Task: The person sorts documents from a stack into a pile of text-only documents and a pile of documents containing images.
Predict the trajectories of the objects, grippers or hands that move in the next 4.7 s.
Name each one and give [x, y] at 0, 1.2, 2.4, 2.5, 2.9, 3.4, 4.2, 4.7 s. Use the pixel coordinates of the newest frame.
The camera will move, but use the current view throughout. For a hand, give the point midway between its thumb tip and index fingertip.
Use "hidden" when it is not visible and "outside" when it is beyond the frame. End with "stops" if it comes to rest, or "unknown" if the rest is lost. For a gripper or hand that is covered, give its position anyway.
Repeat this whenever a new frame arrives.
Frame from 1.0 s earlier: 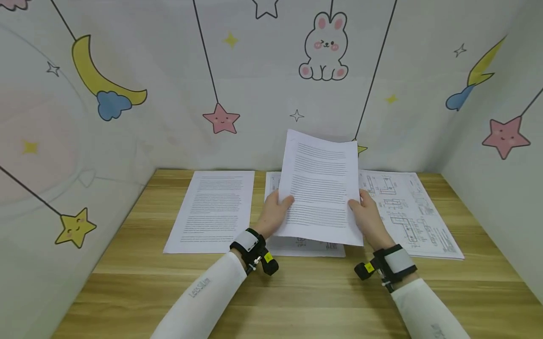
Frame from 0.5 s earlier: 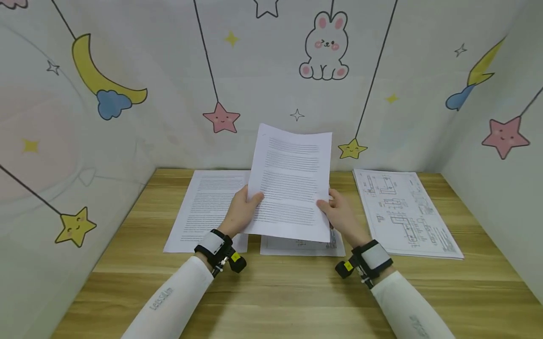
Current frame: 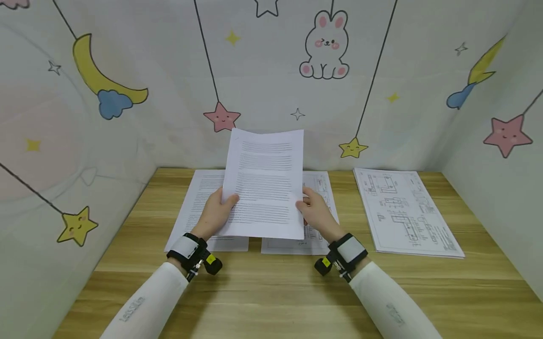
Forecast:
text-only sheet: [265, 185] [221, 204] [218, 208] stops
left hand: [233, 191] [189, 206] [187, 210] [190, 208] [209, 197] [243, 196] [288, 204] [313, 222]
right hand: [293, 193] [249, 210] [245, 217] [247, 215] [270, 202] [305, 192] [357, 200] [381, 209]

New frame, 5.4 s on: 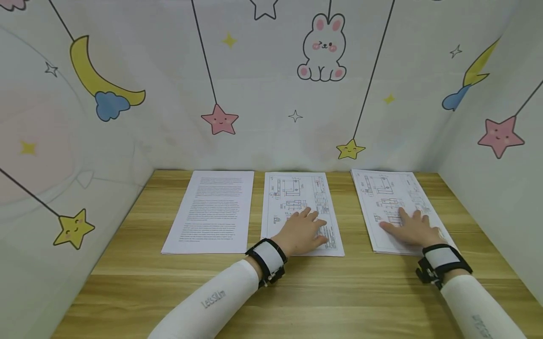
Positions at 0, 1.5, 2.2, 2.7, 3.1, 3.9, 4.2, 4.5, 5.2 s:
technical drawing sheet: [399, 209] [399, 209] [392, 210] [386, 210] [386, 210] [385, 209] stops
left hand: [321, 229] [368, 260] stops
right hand: [385, 216] [402, 217] [399, 216] [405, 209] [403, 213] [398, 219] stops

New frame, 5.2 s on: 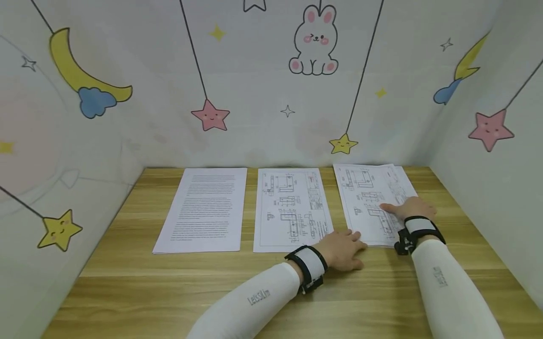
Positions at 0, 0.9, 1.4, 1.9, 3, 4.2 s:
technical drawing sheet: [374, 202] [375, 202] [382, 201] [377, 190] [317, 183] [295, 201]
left hand: [360, 254] [360, 254] [359, 252] [341, 215] [286, 187] [262, 203]
right hand: [388, 210] [385, 207] [391, 200] [386, 188] [342, 180] [317, 200]

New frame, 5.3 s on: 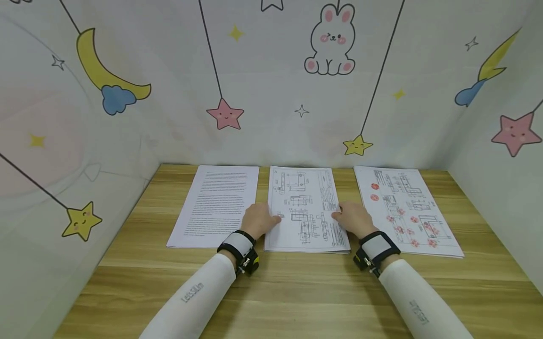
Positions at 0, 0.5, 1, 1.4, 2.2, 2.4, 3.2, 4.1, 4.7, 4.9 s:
left hand: [270, 218] [270, 218] [284, 200] [313, 202] [353, 232] [361, 248] [375, 251] [377, 254] stops
right hand: [329, 210] [331, 209] [338, 204] [364, 201] [403, 210] [406, 212] [408, 216] [405, 213] [413, 219] [416, 220]

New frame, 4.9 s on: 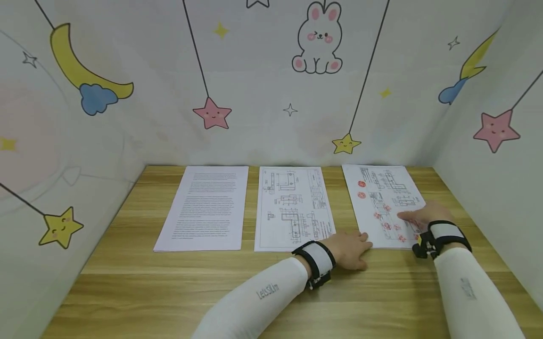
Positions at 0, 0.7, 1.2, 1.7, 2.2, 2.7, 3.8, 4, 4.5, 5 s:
drawing sheet with red stamps: [385, 204] [385, 204] [387, 201] [389, 191] [379, 189] [362, 196] [322, 189] [311, 197] [299, 205] [294, 207]
left hand: [364, 254] [365, 254] [362, 242] [350, 208] [341, 194] [336, 201] [291, 190] [280, 194] [266, 199] [262, 202]
right hand: [403, 217] [399, 216] [396, 209] [394, 202] [387, 201] [373, 203] [342, 187] [338, 186] [324, 191] [319, 200]

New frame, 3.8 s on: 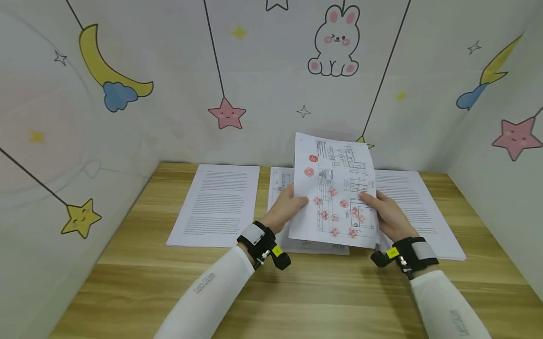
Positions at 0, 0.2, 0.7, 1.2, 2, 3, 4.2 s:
drawing sheet with red stamps: [334, 191] [323, 199] [310, 206] [305, 208] stops
left hand: [303, 190] [291, 195] [277, 199] [273, 202] [270, 210] [269, 206] [339, 217]
right hand: [354, 190] [349, 189] [336, 194] [330, 202] [329, 206] [331, 206] [401, 216]

